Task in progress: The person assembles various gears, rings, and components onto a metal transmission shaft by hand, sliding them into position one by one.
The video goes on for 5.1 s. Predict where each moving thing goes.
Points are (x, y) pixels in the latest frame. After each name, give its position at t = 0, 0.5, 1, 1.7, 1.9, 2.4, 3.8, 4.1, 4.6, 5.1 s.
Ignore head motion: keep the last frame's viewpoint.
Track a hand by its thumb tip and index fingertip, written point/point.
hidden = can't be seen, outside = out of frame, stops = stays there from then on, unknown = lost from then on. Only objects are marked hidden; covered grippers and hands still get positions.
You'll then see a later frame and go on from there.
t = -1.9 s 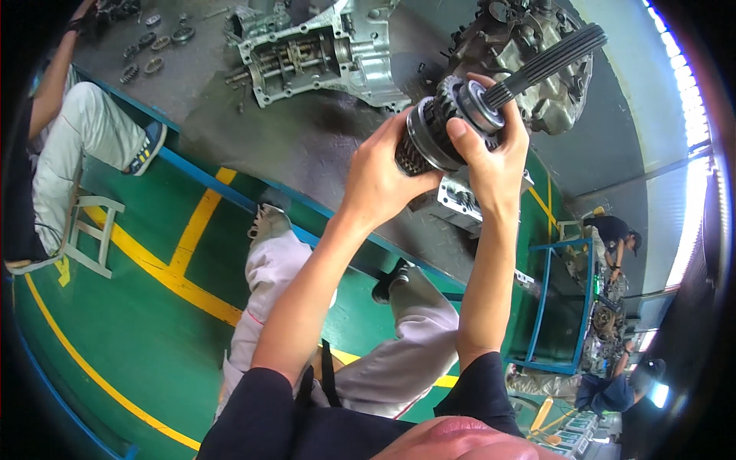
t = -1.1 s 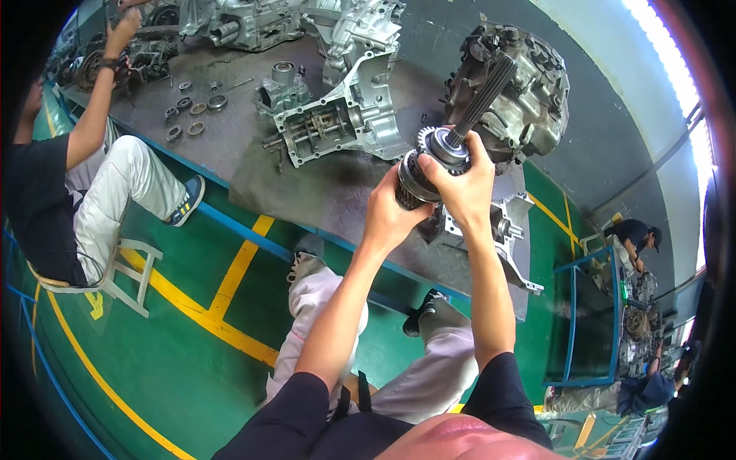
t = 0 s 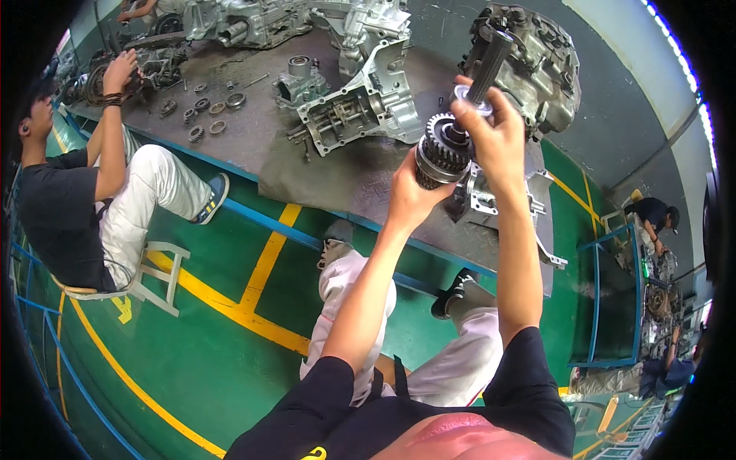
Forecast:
long splined transmission shaft: (483, 80) (464, 87) (479, 86) (464, 109) (462, 106) (480, 121) (471, 104) (481, 104) (485, 89) (490, 104)
brass synchronizer ring: hidden hidden hidden (447, 148) (446, 148) (461, 158) (443, 147) (446, 149) (447, 146) (554, 50)
dark synchronizer hub: hidden hidden hidden (436, 153) (435, 152) (446, 161) (441, 154) (447, 156) (446, 154) (454, 155)
large synchronizer sleeve ring: (438, 159) (431, 157) (442, 157) (440, 159) (439, 159) (452, 167) (439, 159) (443, 161) (440, 159) (449, 161)
left hand: (454, 181)/(434, 150) (449, 180)/(431, 149) (456, 177)/(439, 148) (456, 179)/(439, 149) (458, 180)/(441, 149) (470, 192)/(456, 157) (453, 178)/(433, 146) (456, 185)/(437, 148) (455, 182)/(433, 148) (459, 185)/(440, 145)
right hand: (450, 102)/(462, 85) (511, 69)/(511, 68) (478, 140)/(476, 108) unknown

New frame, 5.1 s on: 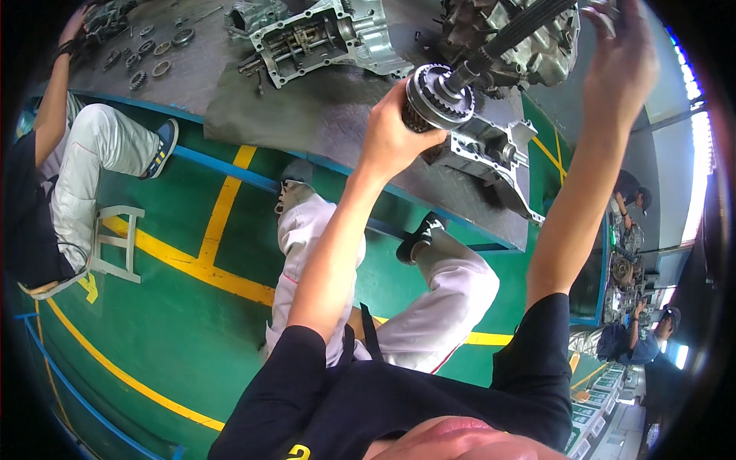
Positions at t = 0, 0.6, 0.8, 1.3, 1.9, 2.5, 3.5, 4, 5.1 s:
long splined transmission shaft: (497, 46) (471, 43) (479, 42) (498, 40) (495, 43) (460, 56) (417, 78) hidden (464, 59)
helical gear cluster with stub shaft: (416, 120) (407, 118) (415, 118) (418, 116) (420, 114) (412, 116) (402, 113) (400, 114) hidden
brass synchronizer ring: (600, 14) (443, 136) (414, 160) stops
dark synchronizer hub: (442, 95) (438, 95) (447, 97) (446, 95) (488, 126) (524, 158) (474, 193) (464, 197) (464, 197)
large synchronizer sleeve ring: (438, 101) (428, 97) (436, 100) (440, 99) (475, 125) (506, 151) (467, 194) (485, 211) hidden
helical gear with brass ring: hidden hidden hidden hidden (436, 100) (429, 100) (413, 94) (410, 96) (433, 99)
left hand: (448, 130)/(430, 81) (442, 125)/(422, 86) (445, 128)/(425, 83) (445, 127)/(427, 83) (446, 127)/(427, 82) (443, 126)/(424, 83) (436, 121)/(417, 87) (433, 117)/(417, 85) (440, 128)/(409, 81)
right hand: (613, 2)/outside (413, 169)/(424, 140) (453, 130)/(467, 99) (415, 105)/(448, 72) outside (542, 143)/(493, 130) (448, 192)/(478, 185) (474, 210)/(493, 209) (411, 112)/(431, 71)

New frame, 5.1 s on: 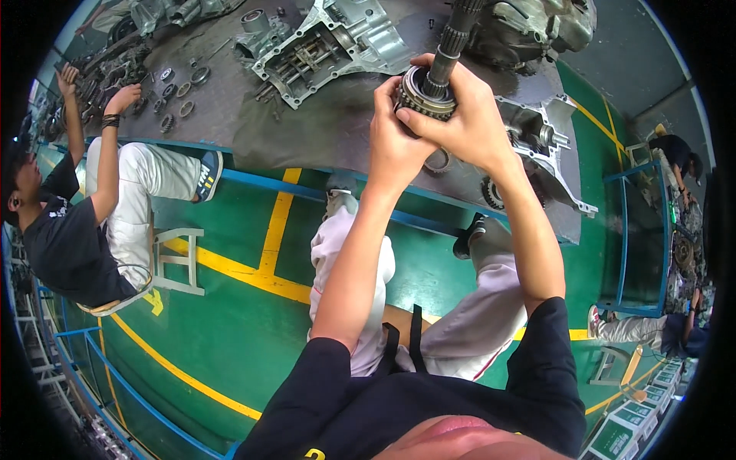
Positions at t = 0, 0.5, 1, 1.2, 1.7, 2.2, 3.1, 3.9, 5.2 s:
long splined transmission shaft: (452, 40) (450, 53) (442, 40) (445, 38) (426, 41) (414, 51) (416, 57) (399, 55) (366, 30)
helical gear cluster with stub shaft: hidden (422, 117) (419, 112) (416, 115) (413, 113) (414, 118) (416, 111) (408, 110) (399, 112)
helical gear with brass ring: (427, 94) (476, 1) (506, 19) (516, 26) (491, 120) (476, 155) (476, 168) (450, 165) (453, 175)
small synchronizer sleeve ring: hidden hidden hidden hidden hidden (423, 132) (424, 127) (415, 126) (406, 124)
left hand: (448, 122)/(404, 79) (453, 123)/(417, 86) (451, 119)/(414, 82) (449, 120)/(413, 83) (445, 117)/(410, 82) (438, 113)/(403, 80) (428, 104)/(401, 76) (366, 89)/(384, 71) (369, 87)/(381, 70)
right hand: (406, 114)/(418, 64) outside unknown

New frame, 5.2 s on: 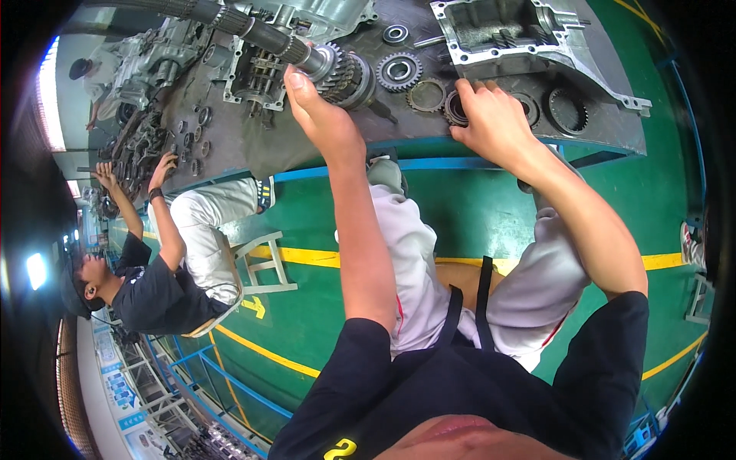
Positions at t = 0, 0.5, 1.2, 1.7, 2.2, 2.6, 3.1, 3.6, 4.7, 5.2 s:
long splined transmission shaft: (253, 31) (266, 32) (282, 14) (301, 12) (303, 18) (311, 26) (293, 42) (283, 6) outside outside
helical gear cluster with stub shaft: (342, 76) (344, 76) (348, 73) (356, 76) (356, 73) (358, 69) (361, 69) (355, 68) (353, 67) (348, 70)
left hand: (286, 76)/(304, 47) (290, 75)/(313, 46) (296, 73)/(318, 45) (303, 70)/(325, 42) (304, 68)/(327, 40) (307, 67)/(329, 40) (305, 70)/(335, 39) (309, 66)/(331, 39) (306, 67)/(333, 39) (299, 71)/(328, 42)
right hand: (461, 127)/(464, 87) (461, 128)/(465, 86) (286, 48)/(308, 9) (279, 48)/(310, 32) (275, 39)/(279, 34) (269, 35)/(264, 26) (256, 28)/(253, 21) outside unknown

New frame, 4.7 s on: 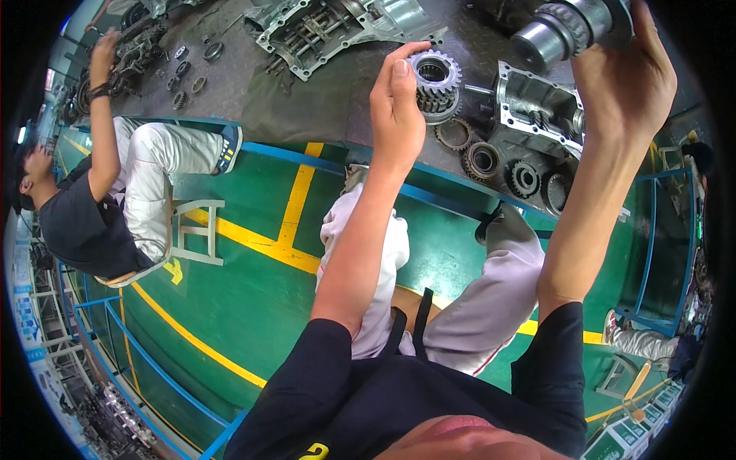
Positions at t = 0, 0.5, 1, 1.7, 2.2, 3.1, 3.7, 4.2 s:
long splined transmission shaft: (598, 17) (520, 22) (480, 21) outside (414, 14) (448, 55) (450, 58) (439, 60)
helical gear cluster with stub shaft: (434, 84) (426, 83) (414, 82) (415, 88) (419, 87) (442, 86) (442, 86) (434, 96)
left hand: (397, 58)/(427, 49) (386, 58)/(418, 48) (372, 56)/(409, 43) (377, 55)/(391, 40) (383, 57)/(397, 44) (392, 56)/(415, 40) (391, 56)/(423, 54) (358, 58)/(403, 55)

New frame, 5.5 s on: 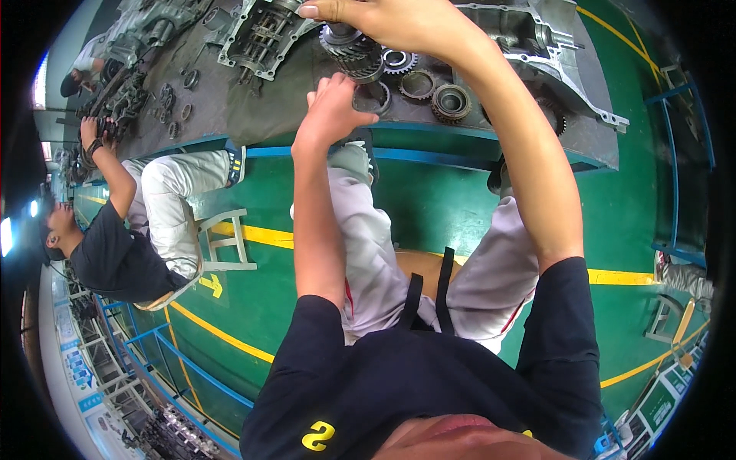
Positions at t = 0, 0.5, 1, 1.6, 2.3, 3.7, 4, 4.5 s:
long splined transmission shaft: (336, 25) (350, 21) (339, 11) (324, 27) (303, 26) (303, 13) (283, 2) outside
helical gear cluster with stub shaft: (354, 53) (362, 47) (357, 46) (348, 51) (341, 56) (343, 52) (339, 48) (314, 52)
left hand: (371, 120)/(358, 86) (381, 47)/(349, 3) (370, 41)/(361, 11) (356, 30)/(339, 5) (326, 28)/(321, 11) (341, 31)/(325, 12) (318, 27)/(328, 10) (230, 51)/(301, 14)
right hand: (310, 7)/outside outside (430, 63)/(436, 52) (478, 119)/(482, 97) (514, 133)/(514, 91) (487, 121)/(488, 87) (444, 92)/(457, 81) (317, 78)/(334, 36)

